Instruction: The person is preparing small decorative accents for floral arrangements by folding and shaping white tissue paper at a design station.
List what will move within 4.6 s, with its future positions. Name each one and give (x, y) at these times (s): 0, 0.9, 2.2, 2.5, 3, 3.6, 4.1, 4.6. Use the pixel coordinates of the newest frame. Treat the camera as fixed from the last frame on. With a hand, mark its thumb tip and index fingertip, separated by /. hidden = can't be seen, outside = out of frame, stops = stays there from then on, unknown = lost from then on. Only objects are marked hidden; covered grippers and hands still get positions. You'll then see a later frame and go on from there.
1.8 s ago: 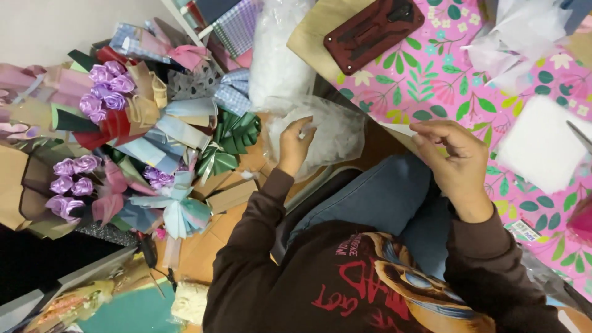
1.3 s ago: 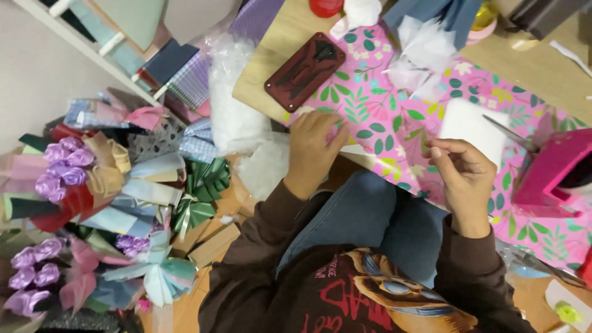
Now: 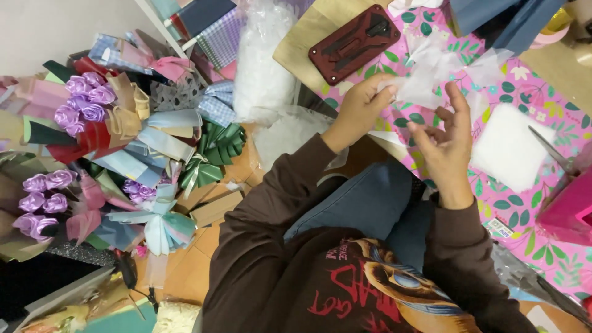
clear plastic bag of folded tissue pieces: (291, 139) (291, 139) (306, 139) (301, 142) (304, 156) (314, 166) (304, 165) (312, 165)
folded white tissue piece: (414, 90) (404, 140) hidden hidden hidden hidden hidden hidden
folded white tissue piece: (475, 104) (475, 104) (475, 104) (475, 104) (456, 114) hidden hidden hidden
folded white tissue piece: hidden (442, 80) (442, 80) (442, 80) (442, 80) (432, 81) (440, 99) hidden
folded white tissue piece: hidden (426, 46) (426, 46) (426, 46) (426, 46) (426, 46) (426, 46) (412, 47)
left hand: (394, 87)/(402, 79) (305, 127)/(300, 125) (290, 150)/(273, 122) (294, 153)/(272, 116) (283, 181)/(259, 128) (291, 188)/(269, 136) (293, 192)/(274, 137) (301, 195)/(280, 136)
right hand: (412, 123)/(454, 85) (395, 148)/(419, 120) (367, 175)/(364, 165) (470, 122)/(483, 100) (449, 117)/(471, 100) (418, 100)/(438, 68) (459, 106)/(473, 93) (415, 67)/(412, 34)

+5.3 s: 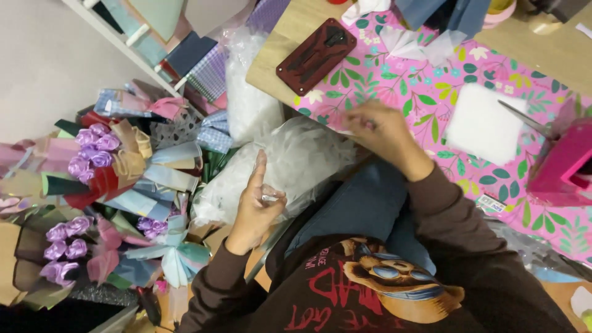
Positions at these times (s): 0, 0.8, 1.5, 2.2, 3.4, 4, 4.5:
clear plastic bag of folded tissue pieces: (279, 168) (268, 169) (279, 166) (263, 168) (282, 149) (292, 144) (292, 144)
folded white tissue piece: (443, 47) (443, 47) (409, 62) hidden hidden hidden hidden
left hand: (284, 200)/(262, 156) (281, 199)/(259, 153) (282, 196)/(258, 153) (255, 214)/(234, 167) (236, 146)/(232, 138) (247, 166)/(227, 155) (396, 125)/(400, 115)
right hand: (349, 126)/(344, 114) (316, 175)/(308, 152) (417, 67)/(415, 62) (357, 152)/(367, 144) (326, 140)/(332, 136) (322, 148)/(331, 136) (533, 196)/(540, 176)

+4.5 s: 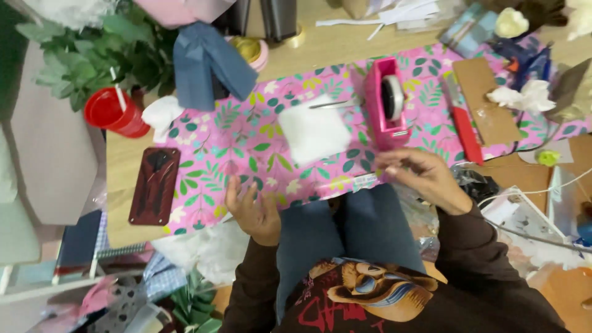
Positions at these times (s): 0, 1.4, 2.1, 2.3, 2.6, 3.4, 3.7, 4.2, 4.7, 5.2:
clear plastic sleeve with white label: hidden outside (364, 20) (311, 96) (288, 138) (274, 161) (277, 167) (270, 162) (256, 166) (246, 165)
left hand: (260, 190)/(253, 183) (313, 124)/(312, 110) (365, 94)/(360, 75) (285, 134)/(315, 117) (293, 151)/(307, 135) (269, 161)/(302, 145) (269, 170)/(304, 152) (242, 171)/(282, 157) (220, 174)/(252, 161) (215, 169)/(244, 154)
right hand: (384, 170)/(376, 153) outside (453, 9)/(452, 9) (369, 141)/(361, 137) (321, 180)/(316, 160) (299, 210)/(291, 196) (305, 215)/(300, 201) (324, 178)/(319, 160) (311, 179)/(306, 149) (317, 177)/(306, 135)

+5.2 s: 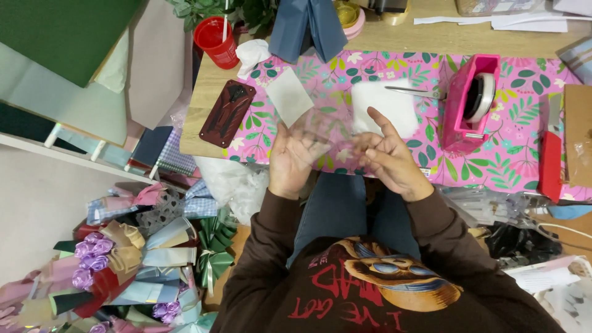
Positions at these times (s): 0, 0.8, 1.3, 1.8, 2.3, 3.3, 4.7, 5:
clear plastic sleeve with white label: (305, 120) (313, 125) (306, 105) (300, 114) (313, 114) stops
metal scissors: (416, 91) (416, 91) (416, 91) (416, 91) (416, 91) (419, 66) (431, 69) (431, 69)
pink tape dispenser: (471, 103) (471, 103) (471, 103) (471, 103) (471, 103) (494, 73) stops
left hand: (277, 118)/(307, 111) (296, 133)/(324, 120) (294, 118)/(315, 110) (310, 146)/(308, 142) (319, 153)/(320, 143) (333, 153)/(333, 147) (382, 142)/(373, 120) (382, 141)/(374, 121)
right hand: (367, 154)/(370, 112) (357, 151)/(353, 155) (356, 150)/(367, 126) (322, 147)/(314, 147) (393, 116)/(384, 105) (426, 79)/(426, 64) (390, 105)/(410, 78) (395, 105)/(406, 81)

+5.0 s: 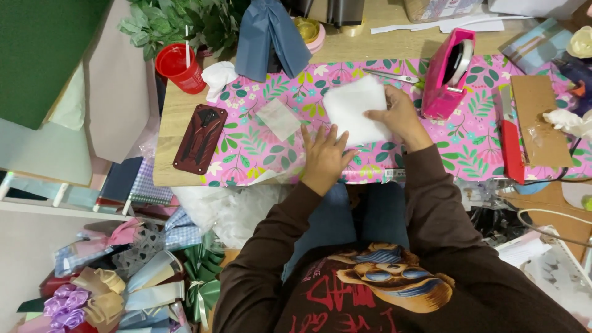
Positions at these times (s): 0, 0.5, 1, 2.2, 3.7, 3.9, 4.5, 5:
clear plastic sleeve with white label: (288, 135) (288, 135) (288, 135) (288, 135) (295, 163) (295, 157) (293, 129) (284, 123)
stack of white tissue squares: (358, 111) (390, 131) (408, 125) (413, 137) (280, 116) (287, 107) (317, 189) (345, 171)
left hand: (359, 150)/(348, 132) (366, 131)/(347, 97) (374, 122)/(379, 115) (338, 127)/(334, 111) (312, 188)/(316, 185) (307, 180)/(309, 180) (307, 166)/(302, 152) (309, 169)/(308, 143)
right hand: (365, 115)/(372, 91) (397, 124)/(409, 100) (399, 134)/(434, 96) (408, 140)/(417, 123) (287, 124)/(288, 108) (292, 115)/(290, 97) (326, 194)/(318, 169) (350, 173)/(355, 150)

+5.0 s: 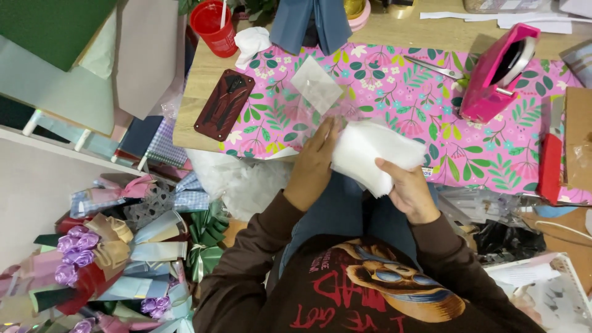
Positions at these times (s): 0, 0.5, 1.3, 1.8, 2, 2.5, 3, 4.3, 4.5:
clear plastic sleeve with white label: (316, 97) (320, 93) (346, 79) (356, 78) (355, 84) (345, 84) (380, 84) (316, 119) (316, 119)
stack of white tissue squares: (375, 155) (369, 156) (389, 143) (408, 136) (407, 139) (406, 133) (427, 117) (433, 123) (438, 116)
left hand: (335, 148)/(340, 121) (351, 138)/(358, 112) (372, 126)/(388, 103) (377, 129)/(400, 103) (376, 136)/(403, 107) (360, 137)/(380, 89) (368, 128)/(378, 80) (420, 127)/(413, 82) (415, 116)/(413, 107)
right hand: (376, 160)/(385, 137) (374, 164)/(374, 146) (389, 156)/(394, 142) (403, 144)/(420, 123) (402, 143)/(416, 125) (407, 143)/(417, 123) (422, 141)/(415, 128) (431, 131)/(438, 115) (437, 124)/(452, 105)

